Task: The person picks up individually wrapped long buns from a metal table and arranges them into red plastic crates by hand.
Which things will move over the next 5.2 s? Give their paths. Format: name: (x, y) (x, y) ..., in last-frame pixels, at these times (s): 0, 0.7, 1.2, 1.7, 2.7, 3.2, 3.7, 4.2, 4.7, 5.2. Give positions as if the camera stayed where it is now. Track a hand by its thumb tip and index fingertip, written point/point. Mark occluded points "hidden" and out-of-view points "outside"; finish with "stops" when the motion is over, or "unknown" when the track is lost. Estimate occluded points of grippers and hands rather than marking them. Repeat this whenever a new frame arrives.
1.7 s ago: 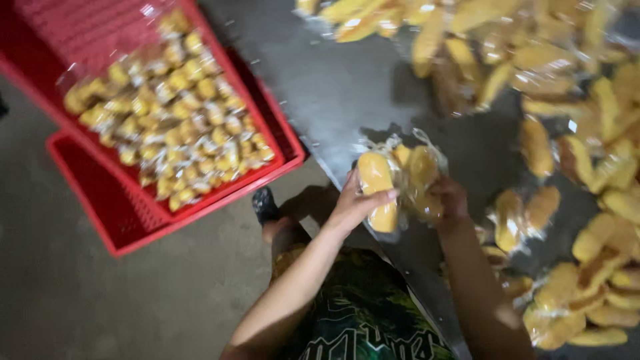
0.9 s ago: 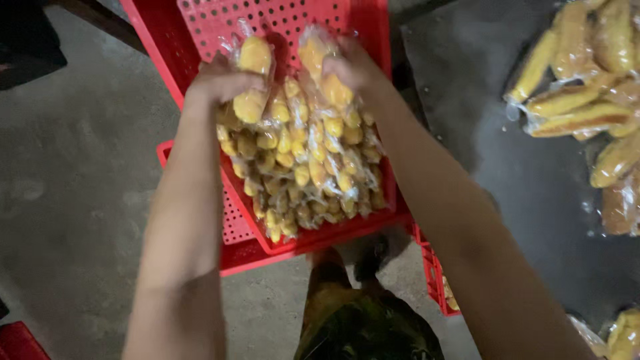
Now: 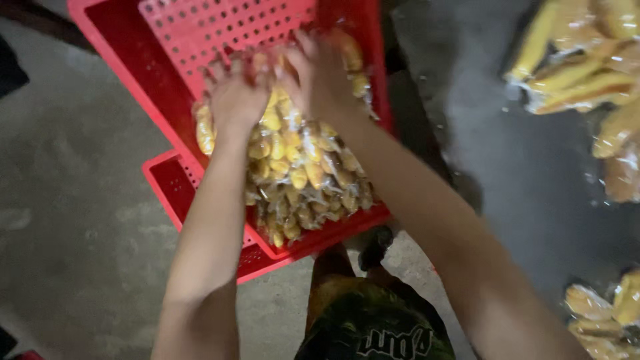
curved wrapped bun: (588, 303) (588, 303) (602, 268) (599, 196) (588, 248) stops
wrapped long bun: outside outside outside outside (388, 206) (192, 116) (204, 115) hidden hidden hidden
pair of wrapped buns: hidden hidden hidden hidden hidden hidden hidden hidden (559, 48) (571, 71)
left hand: (270, 79)/(244, 58) (476, 249)/(472, 218) (628, 331)/outside (599, 265)/(623, 243) (387, 218)/(371, 170) (184, 86)/(161, 68) (209, 92)/(198, 87) (221, 54)/(201, 72) (416, 34)/(401, 13) (562, 122)/(570, 82)
right hand: (286, 81)/(292, 48) (493, 296)/(497, 286) outside (622, 280)/(639, 276) (401, 274)/(409, 240) (395, 309)/(400, 284) (412, 308)/(417, 283) (422, 316)/(429, 296) (533, 301)/(550, 289) outside

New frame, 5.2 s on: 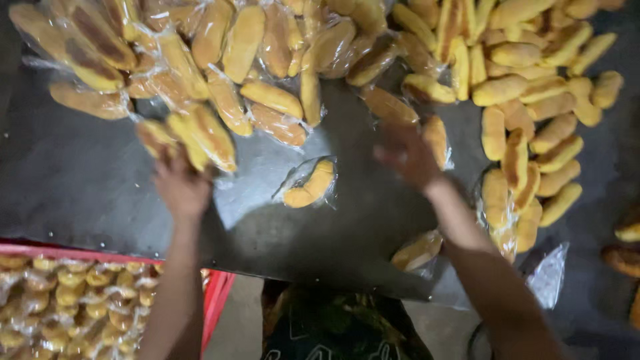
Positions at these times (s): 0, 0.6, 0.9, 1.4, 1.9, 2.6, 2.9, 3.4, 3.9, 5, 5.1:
curved wrapped bun: (312, 186) (312, 186) (312, 186) (337, 156) (365, 227) (357, 202) stops
pair of wrapped buns: (172, 140) (254, 156) (277, 166) (284, 181) stops
bunch of wrapped buns: hidden hidden (412, 218) (412, 218) (412, 218) (415, 207) (423, 194) (446, 208) (420, 165) outside outside
bunch of wrapped buns: (417, 250) (417, 250) (417, 250) (417, 250) (417, 250) (435, 233) (446, 220) (469, 209) (453, 163) outside outside
left hand: (211, 167)/(180, 146) (288, 168)/(258, 149) (298, 186)/(282, 168) (355, 179)/(333, 158) (373, 238)/(366, 224) (397, 228)/(403, 207) (407, 201)/(412, 193) (450, 203)/(428, 179) (429, 172)/(405, 157) outside outside
right hand: (379, 152)/(381, 135) (371, 92)/(383, 66) (417, 159)/(417, 140) (430, 144)/(462, 114) (468, 176)/(459, 160) (424, 230)/(442, 213) (447, 226)/(456, 214) (469, 215)/(457, 199) (460, 171)/(440, 165) outside outside

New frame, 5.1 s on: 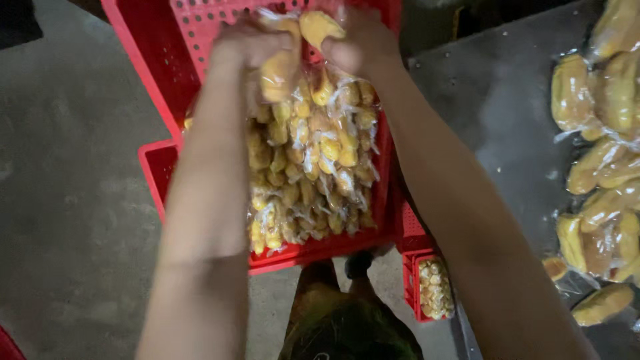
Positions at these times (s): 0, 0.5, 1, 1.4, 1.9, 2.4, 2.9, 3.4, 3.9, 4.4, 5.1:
pair of wrapped buns: (525, 193) (525, 193) (525, 193) (525, 193) (528, 180) (497, 187) (488, 196) (509, 187) (464, 218) (193, 36) (195, 67)
bunch of wrapped buns: (279, 60) (296, 57) hidden hidden hidden hidden hidden hidden hidden hidden hidden
bunch of wrapped buns: (322, 32) (323, 64) hidden hidden hidden hidden hidden hidden hidden hidden hidden
bunch of wrapped buns: (619, 219) (619, 219) (619, 219) (619, 219) (619, 219) (589, 195) (523, 154) (541, 191) (490, 223) (407, 233) (386, 240)
left hand: (289, 41)/(270, 20) (307, 31)/(293, 15) (296, 114)/(272, 87) (453, 225)/(457, 207) (529, 214)/(551, 185) (502, 220)/(521, 173) (491, 226)/(508, 179) (532, 207)/(530, 193) (477, 251)/(476, 197) (200, 33)/(199, 11) (232, 56)/(225, 48)
right hand: (331, 40)/(334, 16) (321, 35)/(328, 34) (371, 215)/(372, 215) (457, 278)/(459, 267) (585, 241)/(609, 247) (584, 204)/(589, 195) (519, 175)/(526, 160) (564, 206)/(548, 192) (480, 245)/(467, 230) (419, 250)/(406, 232) (406, 253)/(388, 247)

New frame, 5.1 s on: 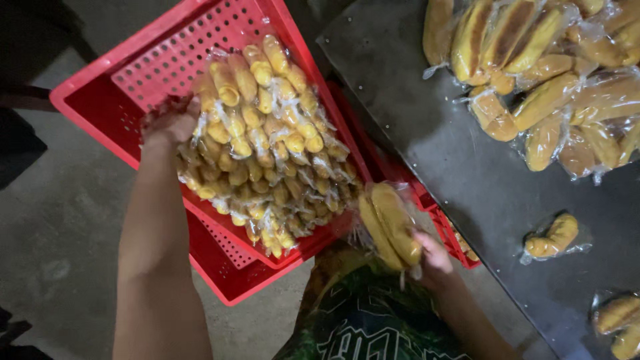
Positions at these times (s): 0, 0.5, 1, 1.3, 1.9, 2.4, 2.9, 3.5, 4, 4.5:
bunch of wrapped buns: (390, 226) (256, 90) (254, 81) hidden hidden hidden hidden hidden hidden hidden
bunch of wrapped buns: hidden hidden hidden hidden (585, 84) (587, 63) (582, 58) (525, 194) (228, 114) (230, 106)
bunch of wrapped buns: hidden hidden hidden hidden outside (630, 108) outside (566, 205) (410, 260) (395, 266)
left hand: (197, 105)/(191, 101) (165, 24)/(185, 20) (244, 35)/(238, 33) (251, 20)/(236, 21) (552, 117)/(546, 106) (580, 100)/(584, 69) (577, 89)/(577, 67) (525, 203)/(524, 152) (239, 109)/(224, 82) (230, 82)/(220, 76)
right hand: (413, 233)/(395, 232) (295, 91)/(259, 94) (457, 275)/(433, 265) (511, 316)/(492, 298) (589, 198)/(618, 182) (592, 139)/outside (610, 150)/outside (562, 237)/(559, 231) (439, 282)/(421, 266) (411, 287)/(402, 252)

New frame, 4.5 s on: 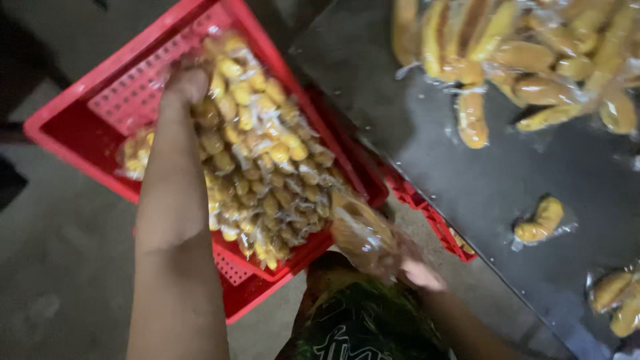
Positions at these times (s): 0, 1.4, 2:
bunch of wrapped buns: (420, 35) (428, 44) (444, 10)
left hand: (201, 59)/(194, 57) (176, 91)/(157, 91) (154, 58)/(143, 80)
right hand: (381, 257)/(373, 227) (411, 73)/(443, 52) (433, 33)/(457, 14)

